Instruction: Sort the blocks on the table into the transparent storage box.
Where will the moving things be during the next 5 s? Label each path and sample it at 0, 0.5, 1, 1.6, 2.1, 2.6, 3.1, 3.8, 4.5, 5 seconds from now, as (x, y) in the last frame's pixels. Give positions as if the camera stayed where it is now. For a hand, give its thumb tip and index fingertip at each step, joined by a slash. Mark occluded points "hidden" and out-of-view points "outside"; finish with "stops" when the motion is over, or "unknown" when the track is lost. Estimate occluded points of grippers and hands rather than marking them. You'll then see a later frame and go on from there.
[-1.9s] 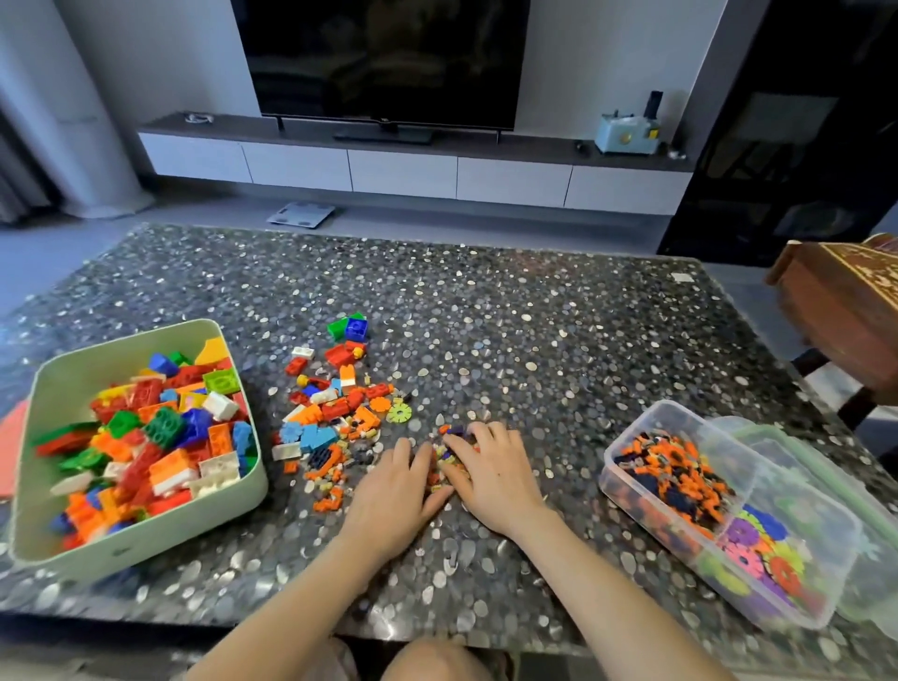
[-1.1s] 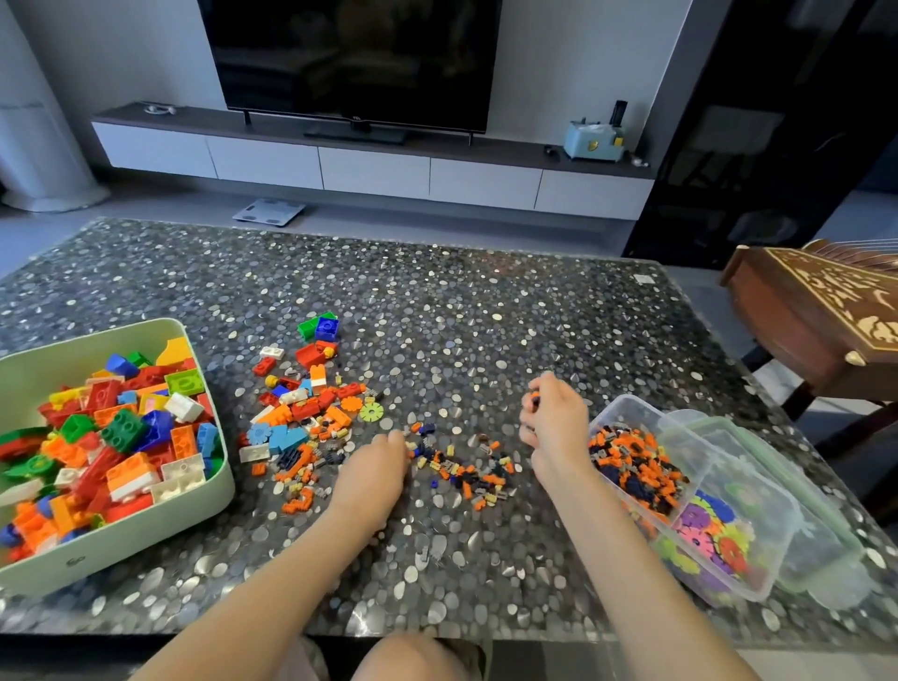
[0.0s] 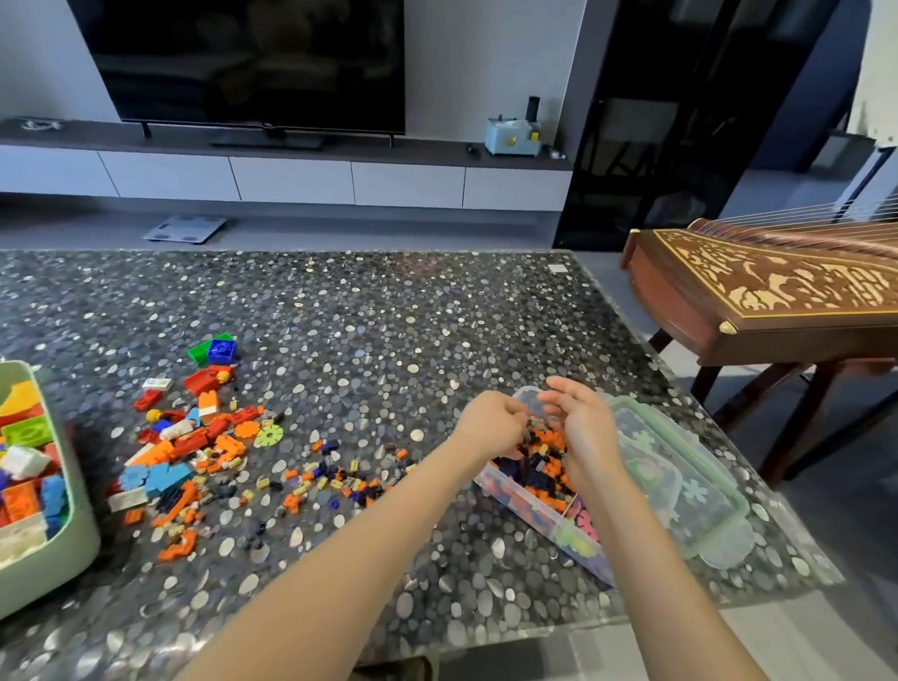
bunch of tiny orange and black blocks: (334, 480) (334, 480) (324, 470) (338, 469) (330, 473) (363, 428) (536, 435) (528, 458) stops
handful of tiny mixed blocks: hidden hidden hidden hidden hidden hidden (313, 481) (313, 481) (318, 470) (336, 463)
left hand: (520, 412)/(533, 430) (332, 479)/(303, 452) (337, 472)/(323, 437) (331, 458)/(334, 443) (287, 435)/(289, 450) (372, 406)/(376, 417) (523, 416)/(530, 419) (491, 403)/(497, 403) (338, 479)/(293, 425) (329, 458)/(323, 453)
right hand: (561, 397)/(544, 383) (364, 507)/(396, 463) (340, 468)/(366, 445) (370, 523)/(369, 493) (382, 452)/(392, 461) (457, 390)/(454, 430) (555, 403)/(549, 429) (534, 395)/(538, 427) (343, 488)/(381, 457) (362, 512)/(382, 492)

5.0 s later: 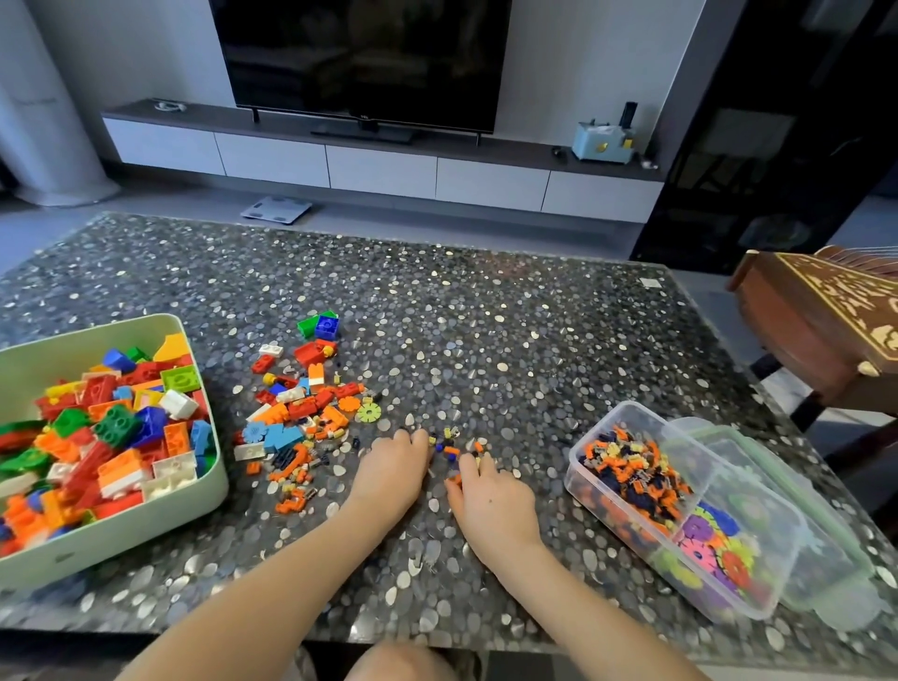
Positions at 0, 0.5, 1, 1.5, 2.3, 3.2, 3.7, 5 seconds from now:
handful of tiny mixed blocks: (443, 449) (389, 434) (375, 433) (572, 415) (648, 447) hidden hidden hidden
few tiny orange and blue blocks: hidden hidden (440, 447) (440, 447) (440, 447) (440, 447) (447, 447) (635, 448)
left hand: (423, 443)/(416, 438) (385, 419)/(395, 437) (384, 416)/(387, 423) (551, 396)/(552, 401) (616, 437)/(613, 436) (444, 454)/(407, 394) (441, 446)/(427, 435) (630, 447)/(630, 448)
right hand: (449, 500)/(471, 484) (442, 520)/(460, 493) (470, 441)/(483, 441) (632, 411)/(645, 446) (642, 426)/(656, 443) (444, 447)/(475, 409) (460, 522)/(474, 489) (648, 423)/(656, 450)

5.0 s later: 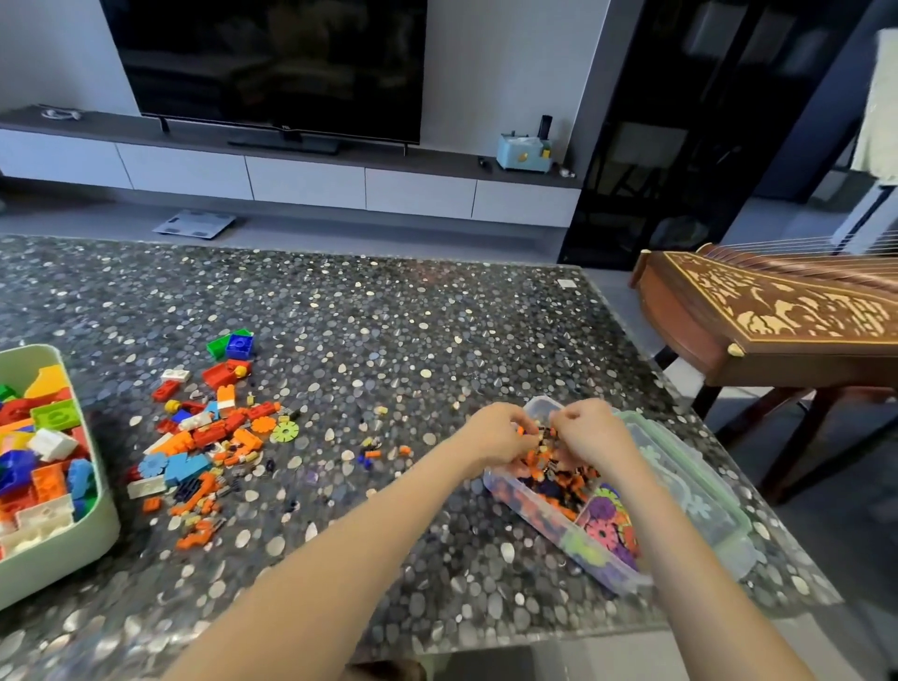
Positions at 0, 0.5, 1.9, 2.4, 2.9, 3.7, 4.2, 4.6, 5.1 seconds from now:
pinch of tiny dark blocks: hidden (379, 497) (310, 486) (373, 421) (538, 439) hidden hidden hidden hidden
pinch of tiny colorful blocks: (369, 452) (369, 452) (369, 452) (369, 452) (369, 452) (375, 453) (385, 451) (372, 432) (542, 438)
left hand: (537, 439)/(538, 440) (355, 489)/(323, 477) (311, 449)/(318, 464) (383, 415)/(386, 413) (530, 416)/(536, 429) (387, 414)/(360, 394) (391, 433)/(373, 427) (376, 409)/(361, 432) (540, 410)/(528, 441)
right hand: (556, 414)/(562, 440) (402, 514)/(440, 489) (426, 564)/(424, 523) (438, 473)/(447, 486) (561, 397)/(561, 434) (370, 489)/(430, 449) (422, 532)/(419, 497) (459, 406)/(462, 424) (568, 402)/(559, 433)

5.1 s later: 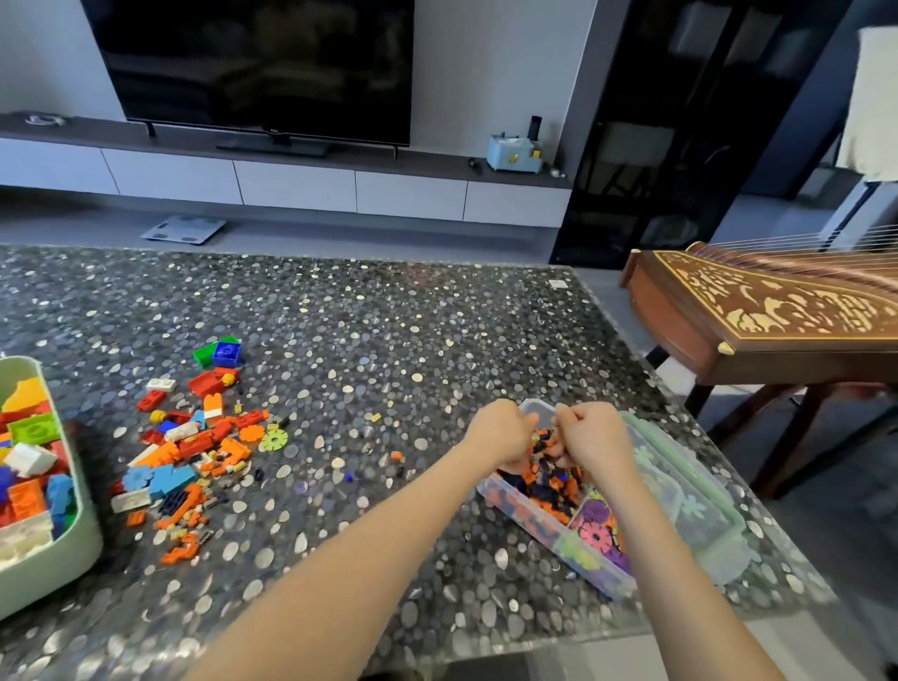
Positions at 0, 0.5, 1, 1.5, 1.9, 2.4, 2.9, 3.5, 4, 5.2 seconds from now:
pinch of tiny gray and beige blocks: hidden hidden hidden (346, 526) (367, 502) (299, 474) (312, 465) (532, 443) (532, 447) hidden
left hand: (532, 413)/(520, 444) (373, 409)/(381, 408) (351, 484)/(379, 460) (356, 595)/(333, 484) (381, 511)/(359, 486) (307, 454)/(297, 471) (317, 426)/(318, 451) (531, 416)/(519, 452) (525, 446)/(523, 453) (230, 489)/(234, 483)
right hand: (560, 404)/(551, 436) (444, 409)/(441, 431) (398, 465)/(389, 443) (397, 536)/(444, 530) (387, 464)/(405, 464) (372, 520)/(387, 492) (432, 600)/(429, 567) (546, 430)/(558, 448) (560, 416)/(553, 433) (461, 431)/(479, 442)

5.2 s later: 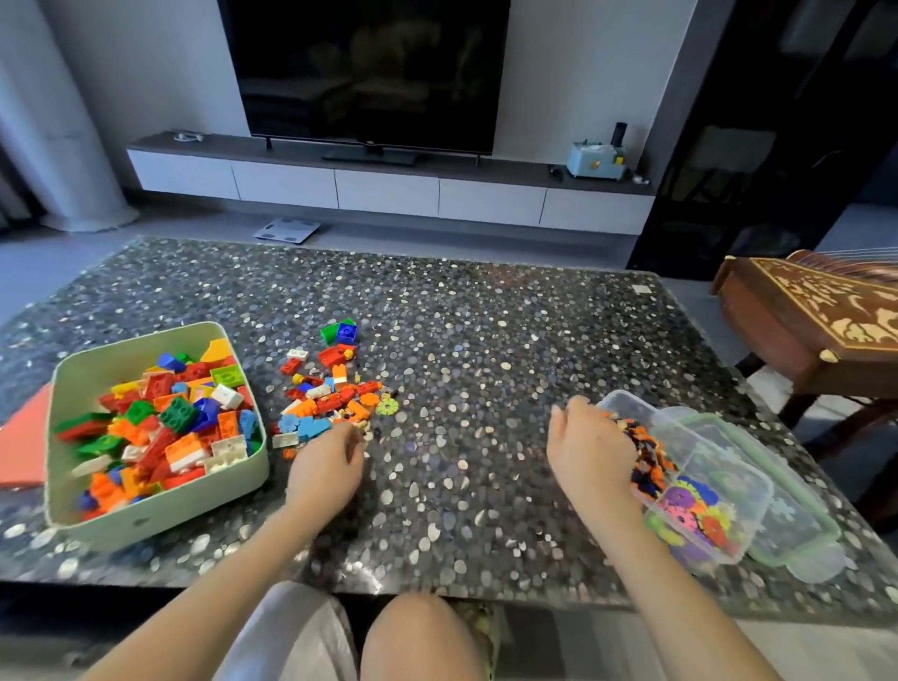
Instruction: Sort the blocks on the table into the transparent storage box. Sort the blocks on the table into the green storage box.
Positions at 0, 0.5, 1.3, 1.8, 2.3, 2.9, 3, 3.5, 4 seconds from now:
green storage box: (154, 433) (154, 433) (154, 433) (154, 433) (154, 433) (154, 433) (154, 433) (125, 423) (202, 432)
pile of colorful building blocks: (331, 396) (331, 396) (331, 396) (347, 426) (385, 467) (430, 458) (425, 459) (420, 466) (420, 466)
left hand: (361, 437)/(362, 433) (291, 434)/(287, 414) (286, 341)/(272, 337) (320, 358)/(325, 350) (331, 401)/(332, 388) (406, 426)/(400, 413) (393, 430)/(390, 412) (199, 426)/(187, 409) (278, 422)/(284, 417)
right hand: (555, 407)/(570, 419) (448, 422)/(452, 428) (359, 319)/(368, 308) (339, 371)/(324, 372) (424, 416)/(416, 402) (465, 456)/(468, 420) (465, 461)/(456, 423) (458, 437)/(461, 421) (460, 433)/(441, 430)

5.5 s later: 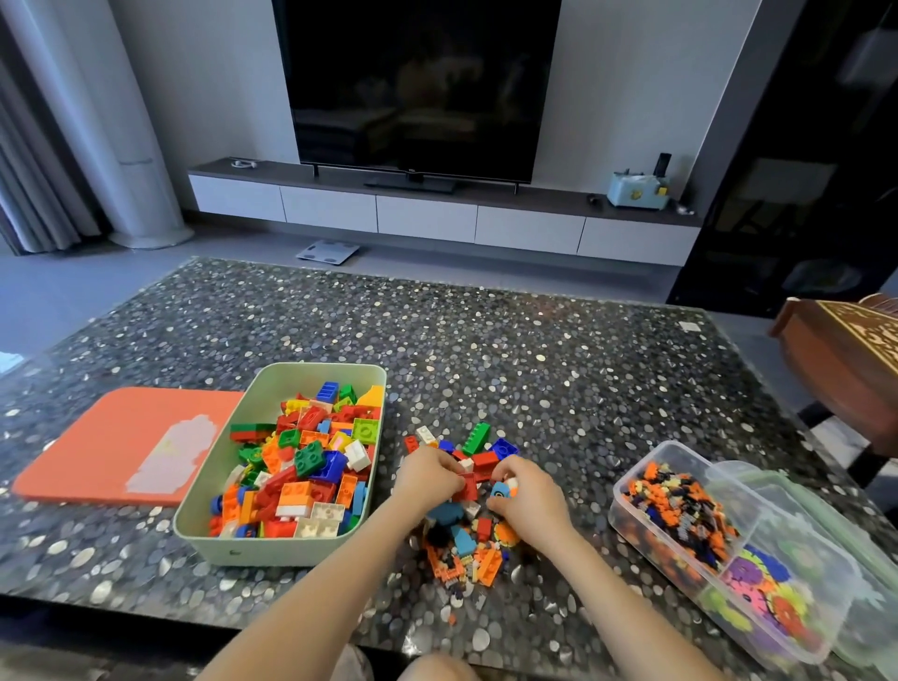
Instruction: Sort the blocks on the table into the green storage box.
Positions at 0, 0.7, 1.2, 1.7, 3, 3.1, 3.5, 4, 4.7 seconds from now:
red building block: (464, 487) (458, 443) (336, 414) hidden hidden hidden hidden hidden hidden
light blue and orange blocks: (504, 489) (514, 471) (368, 417) hidden hidden hidden hidden hidden hidden
orange building block: hidden hidden hidden hidden (512, 440) (516, 441) (510, 442) (420, 396) (343, 413)
small white block: hidden hidden hidden (427, 469) (450, 453) (445, 456) (443, 443) (340, 404) hidden
left hand: (462, 474)/(466, 476) (460, 427)/(451, 434) (328, 412)/(329, 407) (363, 402)/(373, 390) (453, 457)/(449, 449) (448, 463)/(442, 449) (452, 444)/(443, 434) (347, 395)/(343, 393) (418, 436)/(419, 415)
right hand: (487, 494)/(492, 477) (504, 439)/(493, 466) (365, 385)/(353, 391) (468, 447)/(462, 425) (509, 436)/(507, 438) (503, 444)/(508, 437) (503, 454)/(502, 442) (410, 411)/(414, 391) (472, 440)/(473, 425)

